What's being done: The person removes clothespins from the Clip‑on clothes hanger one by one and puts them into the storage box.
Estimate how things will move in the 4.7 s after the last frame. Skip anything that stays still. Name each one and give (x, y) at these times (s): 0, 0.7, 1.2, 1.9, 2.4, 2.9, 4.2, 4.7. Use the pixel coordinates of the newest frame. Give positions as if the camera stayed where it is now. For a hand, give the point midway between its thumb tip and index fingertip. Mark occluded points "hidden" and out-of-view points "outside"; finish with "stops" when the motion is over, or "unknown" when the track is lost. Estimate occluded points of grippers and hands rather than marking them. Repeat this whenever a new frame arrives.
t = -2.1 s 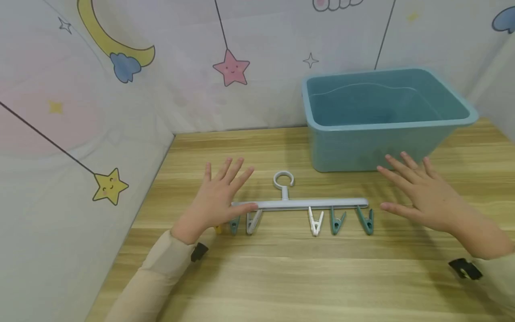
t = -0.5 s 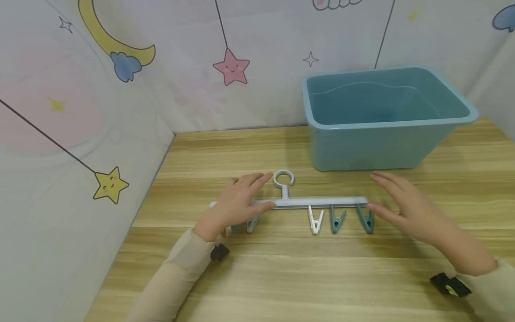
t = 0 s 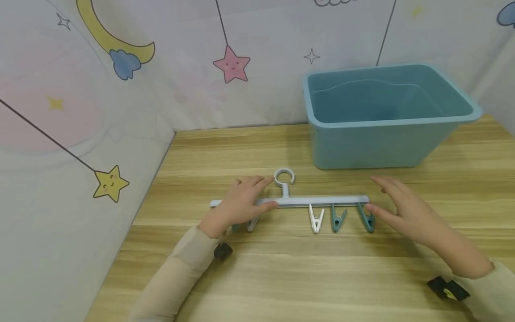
white clip-on clothes hanger: (286, 201) (286, 201) (286, 201) (286, 201) (286, 201) (286, 199) (276, 182) (276, 171)
teal clothespin: (368, 220) (368, 220) (368, 221) (367, 221) (367, 221) (368, 221) (370, 196) (378, 183)
teal clothespin: (337, 220) (337, 220) (337, 220) (337, 220) (337, 220) (336, 220) (335, 205) (341, 195)
left hand: (271, 190) (272, 198) (273, 201) (272, 203) (272, 202) (272, 199) (260, 184) (258, 175)
right hand: (362, 192) (364, 199) (360, 207) (358, 211) (356, 212) (356, 214) (364, 191) (372, 178)

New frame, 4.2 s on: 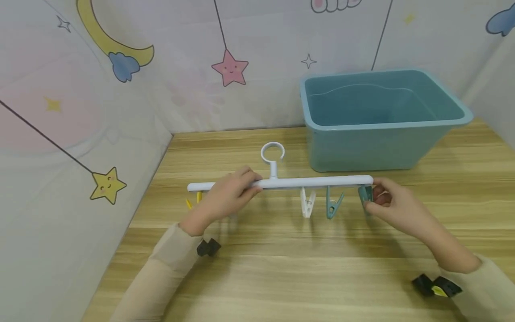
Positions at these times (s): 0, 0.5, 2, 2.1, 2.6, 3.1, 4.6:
white clip-on clothes hanger: (274, 183) (275, 172) (259, 152) (258, 152) (258, 155) (256, 157) (256, 160)
teal clothespin: (366, 198) (374, 185) (366, 164) (366, 165) (365, 167) (371, 169) (375, 167)
teal clothespin: (332, 207) (338, 196) (331, 172) (331, 172) (332, 175) (330, 172) (330, 170)
left hand: (259, 186) (257, 176) (244, 156) (243, 157) (243, 160) stops
right hand: (360, 192) (368, 180) (357, 166) (357, 167) (354, 162) stops

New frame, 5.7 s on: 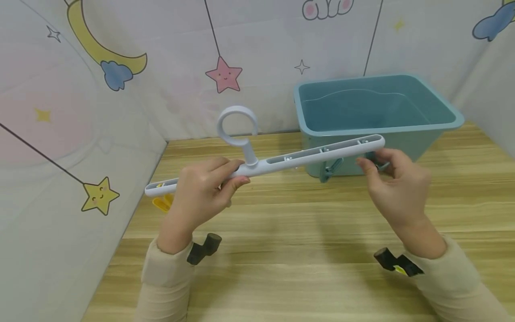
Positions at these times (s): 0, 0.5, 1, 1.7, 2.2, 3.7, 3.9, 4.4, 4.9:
white clip-on clothes hanger: (253, 168) (255, 169) (262, 170) (256, 165) (250, 166) (253, 181) (254, 183) (254, 184) (251, 176)
teal clothespin: (378, 165) (380, 164) (384, 162) (382, 157) (379, 161) (393, 206) (395, 209) (397, 208) (386, 194)
teal clothespin: (327, 171) (329, 173) (334, 170) (333, 166) (329, 172) (342, 210) (343, 214) (344, 208) (340, 194)
left hand: (245, 172) (246, 174) (252, 175) (247, 171) (242, 171) (243, 183) (243, 184) (242, 185) (242, 179)
right hand: (358, 158) (365, 154) (371, 149) (362, 147) (357, 160) (380, 203) (383, 209) (386, 211) unknown

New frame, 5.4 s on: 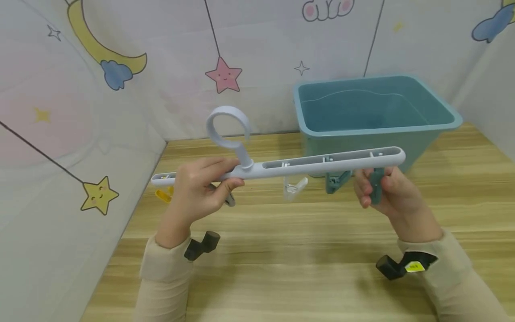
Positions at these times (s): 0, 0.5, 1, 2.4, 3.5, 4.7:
white clip-on clothes hanger: (249, 171) (246, 166) (251, 159) (244, 156) (221, 148) (227, 148)
teal clothespin: (377, 184) (373, 123) (348, 111) (345, 124) hidden hidden
teal clothespin: (335, 182) (328, 176) (329, 172) (323, 163) (305, 148) (308, 148)
left hand: (239, 174) (235, 169) (241, 163) (234, 158) (214, 152) (218, 151)
right hand: (369, 179) (355, 119) (334, 106) (331, 118) (340, 129) (301, 148)

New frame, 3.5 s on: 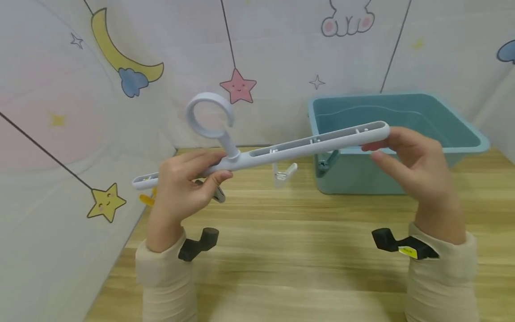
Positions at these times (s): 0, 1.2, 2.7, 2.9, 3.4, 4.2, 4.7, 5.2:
white clip-on clothes hanger: (235, 161) (240, 162) (246, 163) (247, 163) (249, 166) (254, 171) (255, 172) (241, 166)
teal clothespin: (323, 165) (325, 165) (331, 168) (333, 169) (333, 178) (336, 187) (340, 189) (367, 177)
left hand: (227, 165) (231, 163) (237, 165) (238, 165) (239, 169) (243, 173) (244, 175) (233, 170)
right hand: (361, 147) (318, 164) (312, 163) (312, 165) (319, 175) (332, 186) (332, 187) (359, 187)

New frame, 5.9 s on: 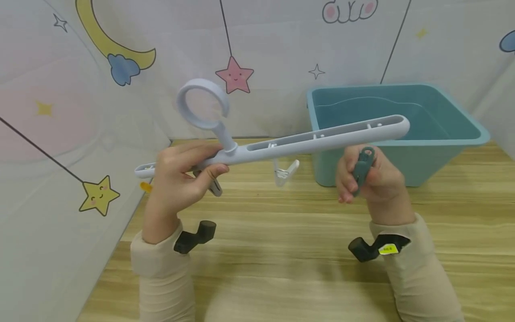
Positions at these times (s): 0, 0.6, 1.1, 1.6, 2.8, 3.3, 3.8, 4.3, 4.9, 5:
white clip-on clothes hanger: (233, 155) (229, 152) (227, 149) (235, 152) (246, 156) (250, 158) (250, 153) stops
teal clothespin: (363, 168) (351, 154) (351, 144) (381, 108) (378, 122) (376, 123) hidden hidden hidden hidden
left hand: (222, 159) (220, 155) (219, 153) (225, 154) (236, 159) (235, 162) (235, 159) stops
right hand: (352, 172) (346, 154) (337, 136) (364, 117) (363, 121) (363, 121) (370, 120) (360, 122) (329, 146) (321, 149)

